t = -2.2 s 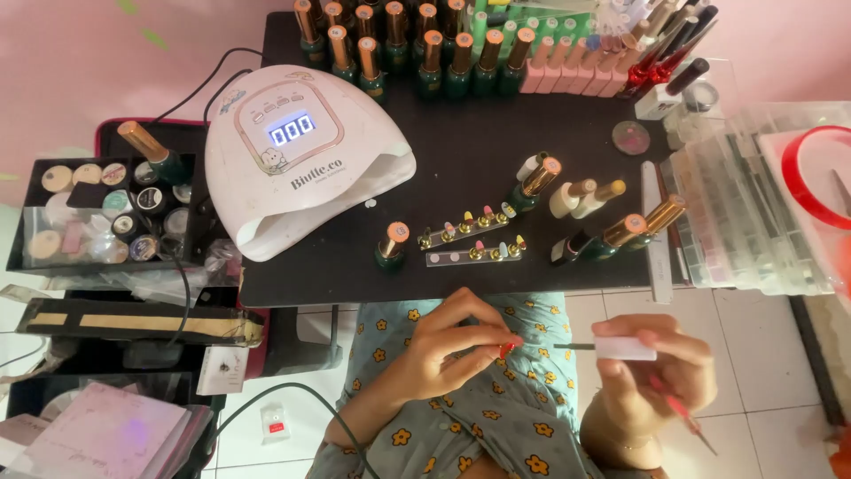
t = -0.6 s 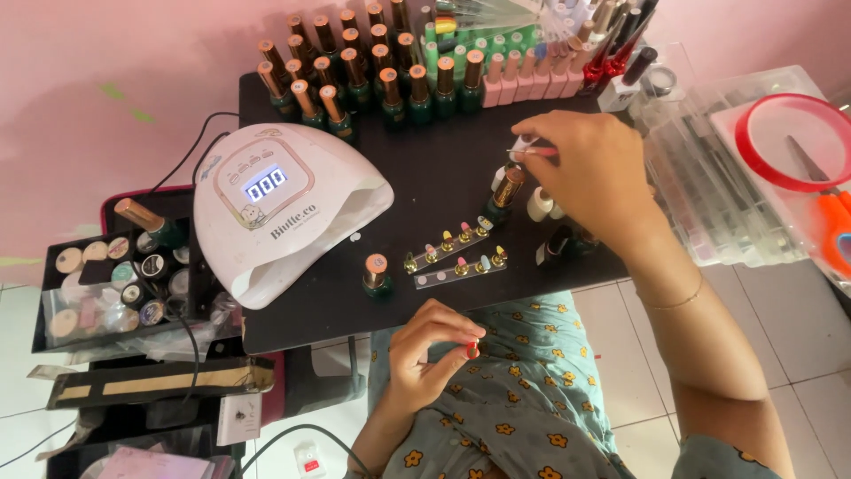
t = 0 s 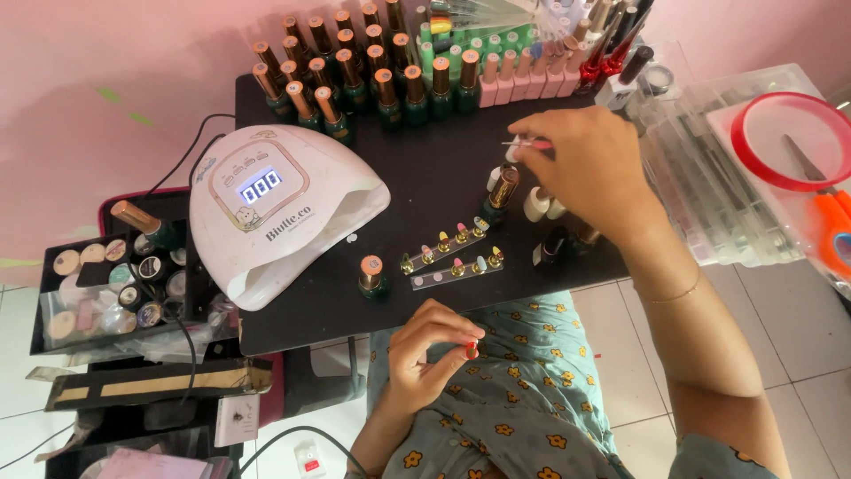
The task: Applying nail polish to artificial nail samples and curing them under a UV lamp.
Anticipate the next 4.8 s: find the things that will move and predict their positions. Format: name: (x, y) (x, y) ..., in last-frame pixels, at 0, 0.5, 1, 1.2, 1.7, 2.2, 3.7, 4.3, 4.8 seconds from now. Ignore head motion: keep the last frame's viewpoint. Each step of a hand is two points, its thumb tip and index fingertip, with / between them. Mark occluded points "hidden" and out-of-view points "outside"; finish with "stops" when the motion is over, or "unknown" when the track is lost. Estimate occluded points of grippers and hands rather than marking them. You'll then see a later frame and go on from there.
white nail polish brush cap: (517, 146) (550, 140) (548, 330) (544, 359) (541, 378) (536, 373) (532, 149) (515, 152) (490, 181)
pink dotting tool: (537, 145) (609, 152) (627, 382) (620, 416) (600, 411) (596, 406) (570, 170) (541, 160) (560, 241)
red artificial nail on gold holder: (472, 349) (467, 330) (480, 342) (475, 341) (473, 342) (473, 340) (469, 331) (469, 333) (461, 328)
left hand: (480, 351)/(472, 345) (473, 341)/(467, 330) (481, 350)/(475, 338) (478, 352)/(470, 339) (480, 353)/(468, 344) (481, 353)/(469, 344) (475, 339)/(471, 330) (477, 340)/(471, 331) (471, 333)/(470, 322)
right hand: (524, 151)/(520, 128) (554, 154)/(552, 116) (539, 347)/(545, 318) (549, 371)/(552, 366) (546, 404)/(543, 400) (542, 399)/(539, 392) (530, 154)/(541, 142) (522, 160)/(523, 140) (667, 143)/(604, 129)

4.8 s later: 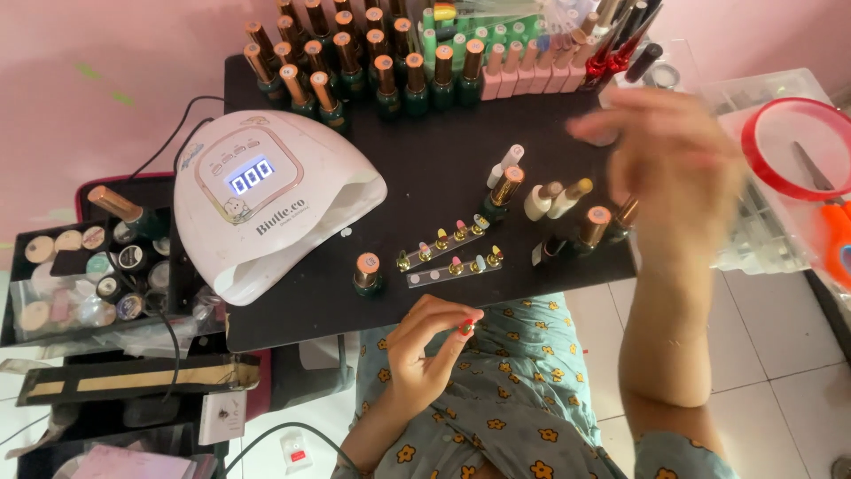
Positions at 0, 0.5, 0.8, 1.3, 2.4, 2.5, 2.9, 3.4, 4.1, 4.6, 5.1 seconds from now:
pink dotting tool: (573, 240) (587, 326) (572, 329) (552, 346) (547, 348) (550, 347) (552, 349) (555, 342) (550, 333) stops
left hand: (476, 330)/(476, 319) (473, 312)/(476, 304) (470, 310)/(475, 304) (468, 320)/(471, 307) (471, 319)/(474, 309) stops
right hand: (708, 150)/(637, 129) (539, 336)/(554, 327) (530, 327)/(531, 332) (502, 349)/(511, 331) (495, 344)/(505, 331) (495, 342)/(505, 331) (495, 345)/(507, 332) (494, 334)/(503, 324) (492, 325)/(497, 314) stops

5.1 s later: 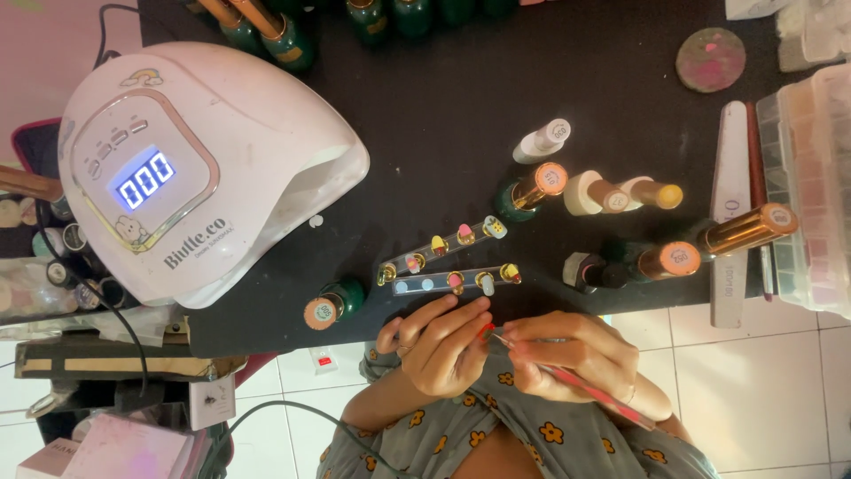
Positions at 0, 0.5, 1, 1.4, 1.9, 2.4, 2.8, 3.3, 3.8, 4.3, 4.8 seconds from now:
right hand: (509, 350)/(519, 349) (508, 350)/(518, 349) (508, 352)/(517, 348) (521, 357)/(539, 356) (517, 358)/(529, 354) (518, 366)/(529, 362) (525, 362)/(537, 363) (520, 361)/(533, 359) (522, 353)/(537, 357) stops

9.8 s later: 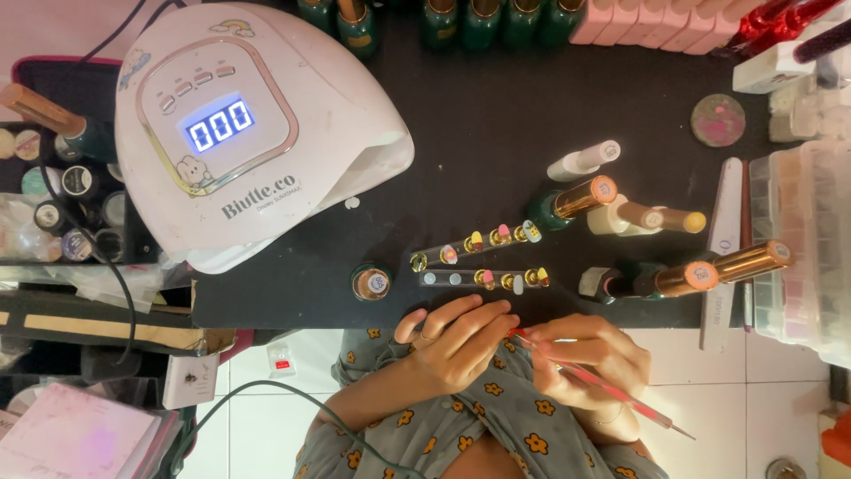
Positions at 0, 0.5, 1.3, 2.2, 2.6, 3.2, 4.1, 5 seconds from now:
pink dotting tool: (606, 387) (605, 389) (625, 391) (592, 398) (589, 395) (589, 393) (593, 391) (607, 390)
right hand: (532, 346)/(546, 349) (529, 347)/(543, 352) (554, 358)/(575, 363) (517, 361)/(535, 361) (516, 356)/(533, 358) (517, 356)/(536, 357) (522, 353)/(540, 352) (538, 355)/(559, 357)

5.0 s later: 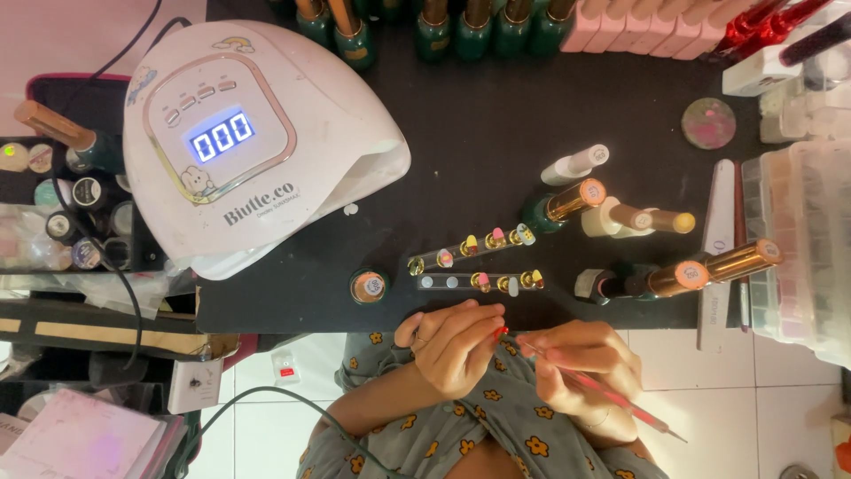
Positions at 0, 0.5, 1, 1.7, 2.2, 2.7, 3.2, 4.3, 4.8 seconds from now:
pink dotting tool: (602, 390) (590, 394) (586, 393) (585, 393) (587, 392) (600, 391) (596, 389) (622, 405) (628, 405)
red artificial nail on gold holder: (501, 333) (502, 334) (502, 335) (502, 333) (503, 332) (503, 330) (505, 329) (502, 344) (394, 377)
left hand: (498, 318)/(499, 318) (498, 318)/(497, 320) (497, 316)/(496, 319) (497, 317)/(497, 319) (496, 314)/(496, 319) (498, 318)/(501, 312) (497, 315)/(503, 313) (503, 330)/(507, 332) (397, 370)/(393, 376)
right hand: (534, 357)/(555, 359) (520, 361)/(537, 358) (515, 359)/(534, 358) (514, 358)/(530, 357) (517, 356)/(533, 355) (529, 348)/(546, 352) (521, 347)/(537, 347) (566, 372)/(600, 372) (598, 371)/(601, 366)

